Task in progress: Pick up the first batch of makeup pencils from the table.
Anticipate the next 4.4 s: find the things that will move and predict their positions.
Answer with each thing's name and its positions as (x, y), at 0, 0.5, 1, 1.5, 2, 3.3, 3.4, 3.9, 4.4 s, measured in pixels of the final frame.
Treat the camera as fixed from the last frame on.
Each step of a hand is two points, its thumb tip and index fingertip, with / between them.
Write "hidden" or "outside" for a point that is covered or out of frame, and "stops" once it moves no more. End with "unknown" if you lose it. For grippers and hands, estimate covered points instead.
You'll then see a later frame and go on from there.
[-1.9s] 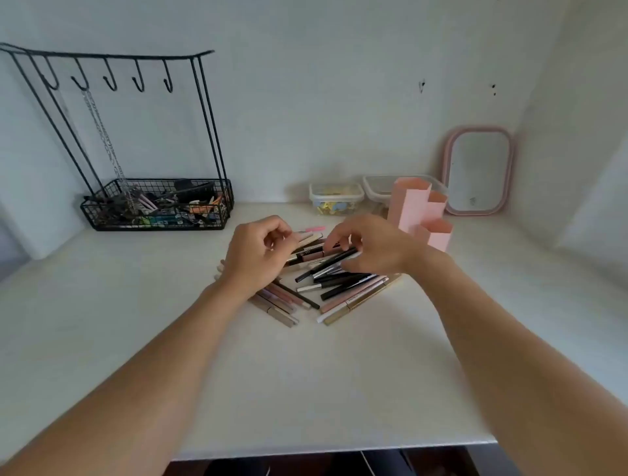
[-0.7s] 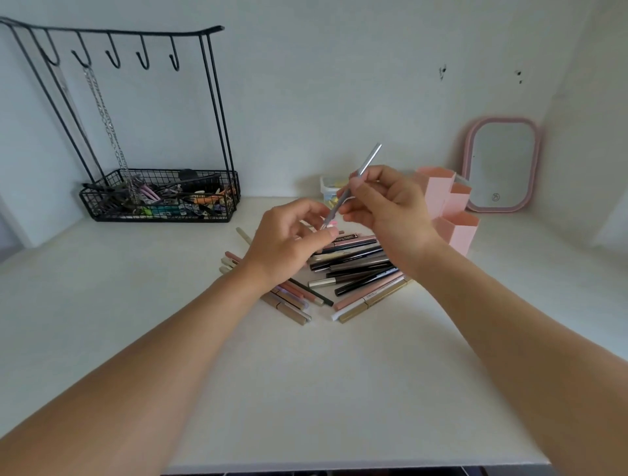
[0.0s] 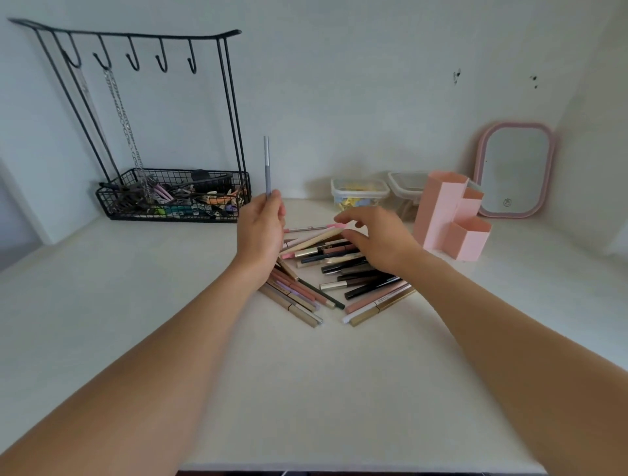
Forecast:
large bunch of assorted makeup pencils: (269, 194) (266, 191) (297, 193) (266, 189) (254, 191) (271, 196) (277, 194) (306, 212) (313, 206)
left hand: (274, 193)/(280, 216) (274, 189)/(279, 215) (293, 181)/(311, 177) (276, 190)/(290, 197) (269, 190)/(257, 212) (292, 194)/(293, 219) (298, 193)/(311, 218) (313, 197)/(340, 225) (342, 211)/(316, 236)
right hand: (345, 230)/(336, 217) (336, 231)/(329, 227) (315, 214)/(309, 213) (332, 221)/(329, 214) (283, 265)/(298, 269) (335, 223)/(336, 220) (335, 191)/(338, 192) (323, 196)/(323, 195) (318, 194)/(323, 189)

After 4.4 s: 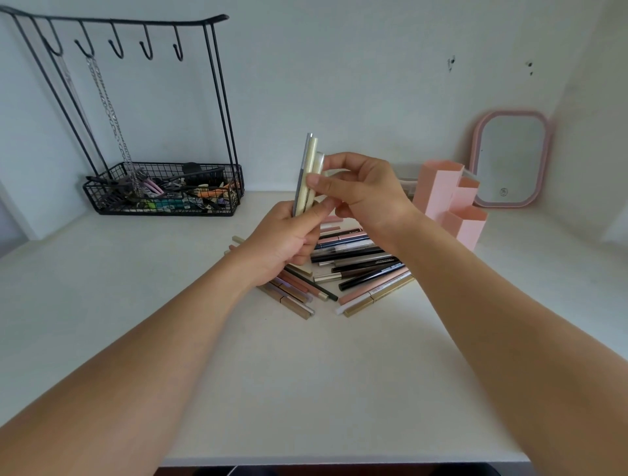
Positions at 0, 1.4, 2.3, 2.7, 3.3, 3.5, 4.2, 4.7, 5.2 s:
large bunch of assorted makeup pencils: (304, 194) (277, 195) (308, 197) (302, 199) (294, 199) (293, 199) (284, 198) (289, 196) (305, 200)
left hand: (335, 199)/(308, 225) (317, 204)/(293, 230) (337, 193)/(329, 245) (345, 215)/(315, 237) (329, 203)/(306, 236) (328, 204)/(307, 231) (325, 198)/(304, 233) (326, 182)/(326, 222) (341, 196)/(321, 236)
right hand: (310, 182)/(314, 177) (348, 266)/(339, 260) (322, 173)/(313, 152) (314, 178)/(310, 159) (370, 278)/(358, 269) (371, 277)/(361, 270) (354, 252)/(352, 251) (332, 177)/(329, 163) (320, 183)/(320, 145)

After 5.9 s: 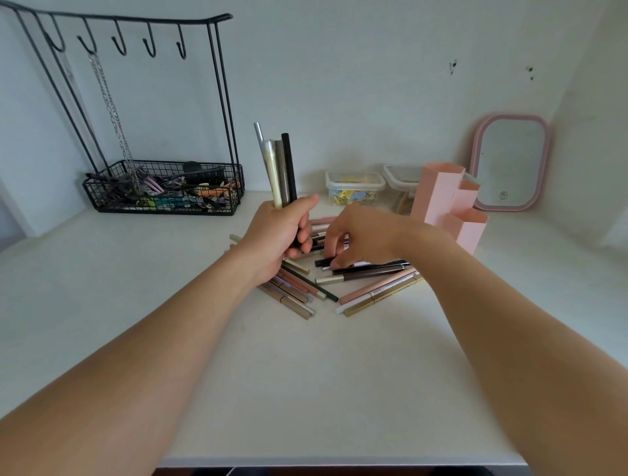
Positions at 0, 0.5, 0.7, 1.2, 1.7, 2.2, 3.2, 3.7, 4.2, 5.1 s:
large bunch of assorted makeup pencils: (284, 193) (294, 194) (300, 195) (313, 197) (314, 200) (321, 203) (293, 195) (294, 193) (305, 199) (286, 189)
left hand: (318, 199)/(302, 224) (327, 190)/(311, 226) (330, 188)/(329, 229) (346, 207)/(345, 229) (347, 225)/(335, 244) (349, 229)/(324, 242) (331, 204)/(308, 233) (328, 190)/(332, 221) (340, 206)/(334, 227) (322, 188)/(306, 219)
right hand: (329, 266)/(325, 259) (351, 154)/(347, 140) (346, 156)/(339, 129) (336, 157)/(329, 138) (323, 162)/(319, 145) (312, 163)/(325, 123) (379, 251)/(371, 247) (333, 179)/(332, 167) (320, 196)/(318, 187) (354, 253)/(347, 245)

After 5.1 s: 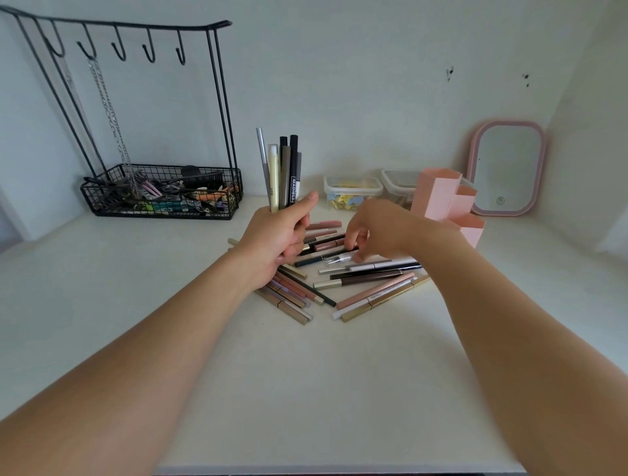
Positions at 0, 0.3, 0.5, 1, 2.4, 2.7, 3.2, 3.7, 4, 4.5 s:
left hand: (319, 193)/(304, 224) (316, 194)/(297, 225) (316, 194)/(301, 224) (321, 185)/(338, 222) (317, 194)/(300, 219) (314, 194)/(314, 215) (330, 199)/(337, 216) (323, 202)/(323, 200) (317, 194)/(311, 215) (315, 193)/(311, 213)
right hand: (352, 258)/(345, 250) (350, 247)/(347, 248) (343, 209)/(337, 211) (326, 183)/(320, 185) (356, 247)/(348, 243) (348, 208)/(346, 205) (327, 194)/(324, 192) (339, 222)/(335, 214) (341, 244)/(337, 243) (343, 249)/(342, 245)

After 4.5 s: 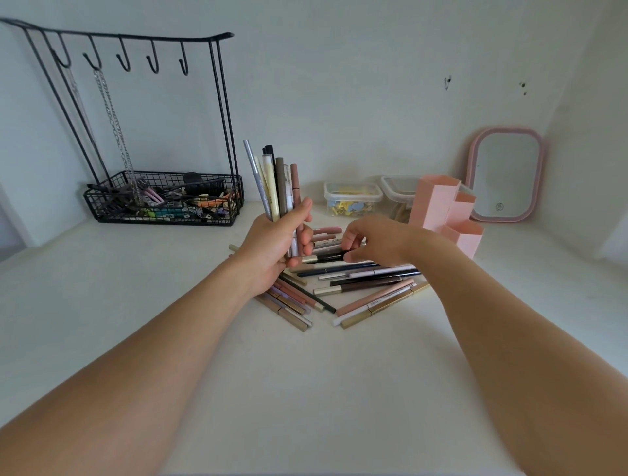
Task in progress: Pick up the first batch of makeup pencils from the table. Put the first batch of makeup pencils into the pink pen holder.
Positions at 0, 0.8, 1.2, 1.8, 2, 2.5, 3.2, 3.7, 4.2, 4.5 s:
large bunch of assorted makeup pencils: (281, 203) (291, 206) (302, 204) (443, 207) (509, 231) (551, 251) (567, 151) (524, 202) (514, 216) (514, 216)
left hand: (315, 200)/(311, 220) (314, 190)/(326, 218) (337, 229)/(330, 236) (368, 258)/(356, 237) (370, 263)/(365, 241) (379, 312)/(382, 282) (376, 272)/(378, 269) (373, 267)/(376, 266) (371, 264)/(374, 264) (364, 258)/(370, 255)
right hand: (343, 255)/(342, 252) (307, 224)/(312, 219) (303, 211)/(295, 209) (399, 193)/(413, 215) (466, 232)/(493, 246) (497, 232)/(501, 248) (523, 134)/(533, 147) (486, 190)/(484, 203) (521, 203)/(514, 209) (500, 157)/(502, 169)

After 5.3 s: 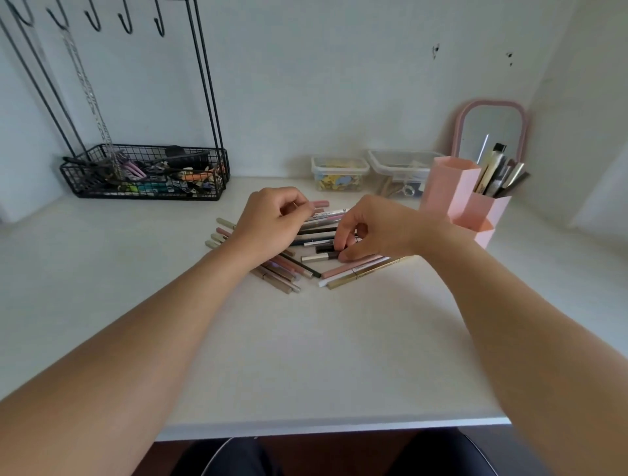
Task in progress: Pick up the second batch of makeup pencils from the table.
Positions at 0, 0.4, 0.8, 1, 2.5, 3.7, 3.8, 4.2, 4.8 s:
small bunch of brown, black and white makeup pencils: (334, 253) (342, 194) (320, 191) (301, 188) (319, 198) (282, 191) (284, 191) (306, 198) (289, 192)
left hand: (311, 204)/(312, 217) (292, 161)/(305, 188) (317, 219)/(329, 191) (305, 197)/(317, 199) (320, 184)/(345, 193) (294, 170)/(294, 194) (301, 168)/(298, 196) (338, 199)/(325, 208) (314, 175)/(303, 203)
right hand: (342, 257)/(339, 252) (340, 193)/(339, 197) (326, 188)/(325, 193) (317, 198)/(323, 198) (339, 174)/(334, 191) (349, 218)/(351, 219) (348, 192)/(348, 199) (330, 178)/(328, 190) (331, 203)/(336, 205)

